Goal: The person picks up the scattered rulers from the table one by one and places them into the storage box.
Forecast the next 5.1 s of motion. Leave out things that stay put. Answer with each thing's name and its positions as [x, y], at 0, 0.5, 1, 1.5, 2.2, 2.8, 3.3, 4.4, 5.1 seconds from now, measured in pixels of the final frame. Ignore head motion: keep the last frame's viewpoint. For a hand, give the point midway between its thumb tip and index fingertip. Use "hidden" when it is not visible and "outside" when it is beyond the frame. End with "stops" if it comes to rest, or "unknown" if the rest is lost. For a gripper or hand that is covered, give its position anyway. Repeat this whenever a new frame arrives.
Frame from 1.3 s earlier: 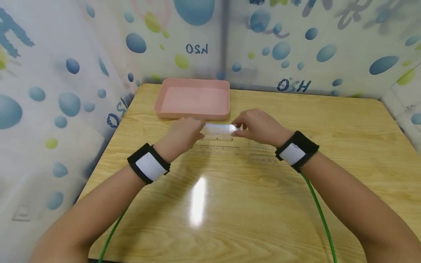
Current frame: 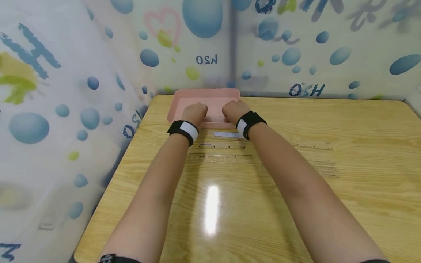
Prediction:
short ruler with black dots: [222, 146] [222, 146] [226, 146] [224, 146] [218, 131] [214, 113] [211, 117] stops
left hand: [199, 115] [207, 122] [210, 146] [209, 146] [205, 131] [201, 114] [198, 117] [209, 134] [209, 136]
right hand: [224, 117] [225, 130] [235, 144] [233, 145] [229, 130] [224, 114] [222, 119] [242, 130] [243, 137]

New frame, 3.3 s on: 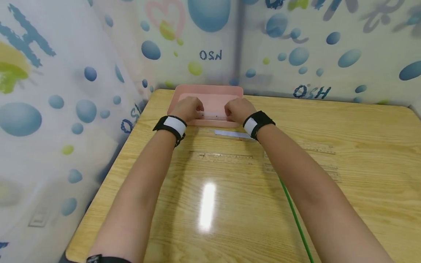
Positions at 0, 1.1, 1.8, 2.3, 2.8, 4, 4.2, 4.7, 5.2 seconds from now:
clear ruler with white strip: [225, 134] [226, 134] [228, 135] [228, 136] [227, 130] [210, 113] stops
left hand: [200, 114] [211, 134] [211, 135] [211, 133] [209, 131] [196, 113] [196, 114] [199, 109] [204, 154]
right hand: [225, 118] [245, 130] [246, 138] [245, 137] [242, 129] [227, 118] [224, 117] [226, 115] [242, 154]

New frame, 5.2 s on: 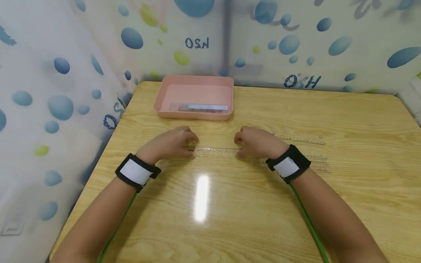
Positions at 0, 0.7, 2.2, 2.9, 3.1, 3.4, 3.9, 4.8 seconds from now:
clear stencil ruler: [214, 152] [215, 155] [201, 103] [198, 108] [198, 108] [200, 108] [197, 108] [197, 108]
left hand: [193, 149] [194, 151] [182, 104] [184, 108] [185, 109] [188, 107] [224, 112] [259, 132]
right hand: [232, 148] [232, 154] [217, 103] [213, 109] [214, 111] [215, 111] [273, 130] [305, 140]

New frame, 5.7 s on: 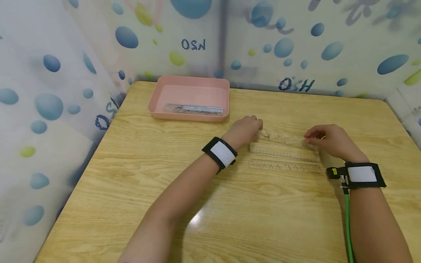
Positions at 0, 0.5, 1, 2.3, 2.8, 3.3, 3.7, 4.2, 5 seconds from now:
clear stencil ruler: [285, 139] [285, 137] [270, 142] [198, 107] [190, 109] [194, 110] [194, 110] [196, 110] [188, 110]
left hand: [256, 133] [257, 136] [243, 137] [178, 106] [170, 108] [173, 108] [173, 106] [183, 106] [242, 149]
right hand: [301, 139] [302, 130] [286, 143] [223, 113] [211, 114] [213, 114] [213, 116] [220, 112] [280, 148]

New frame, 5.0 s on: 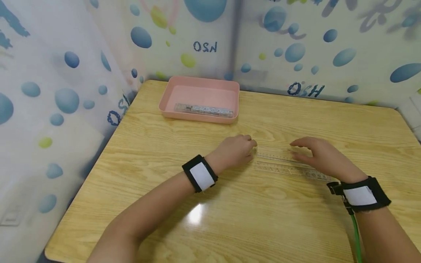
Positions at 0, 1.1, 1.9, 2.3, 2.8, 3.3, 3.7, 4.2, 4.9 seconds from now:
long plain clear ruler: [287, 155] [289, 157] [282, 142] [249, 128] [212, 106] [204, 107] stops
left hand: [250, 151] [261, 148] [247, 138] [217, 122] [187, 104] [177, 105] [179, 105] [181, 106] [215, 124]
right hand: [287, 151] [313, 163] [306, 152] [272, 127] [237, 110] [223, 111] [221, 112] [223, 114] [254, 137]

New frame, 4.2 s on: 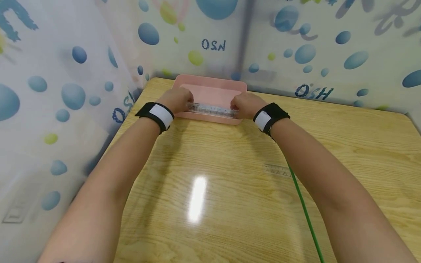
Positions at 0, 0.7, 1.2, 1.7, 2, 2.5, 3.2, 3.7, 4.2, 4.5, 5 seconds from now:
long clear stencil ruler: [286, 172] [286, 172] [304, 174] [313, 177] [314, 177] [313, 178] [309, 175] [289, 162] [253, 123] [228, 106] [215, 107]
left hand: [187, 105] [222, 124] [253, 163] [268, 167] [270, 167] [270, 167] [267, 170] [247, 157] [214, 121] [198, 102] [190, 104]
right hand: [230, 114] [261, 139] [319, 179] [330, 185] [328, 184] [328, 185] [322, 176] [305, 173] [269, 128] [247, 107] [233, 109]

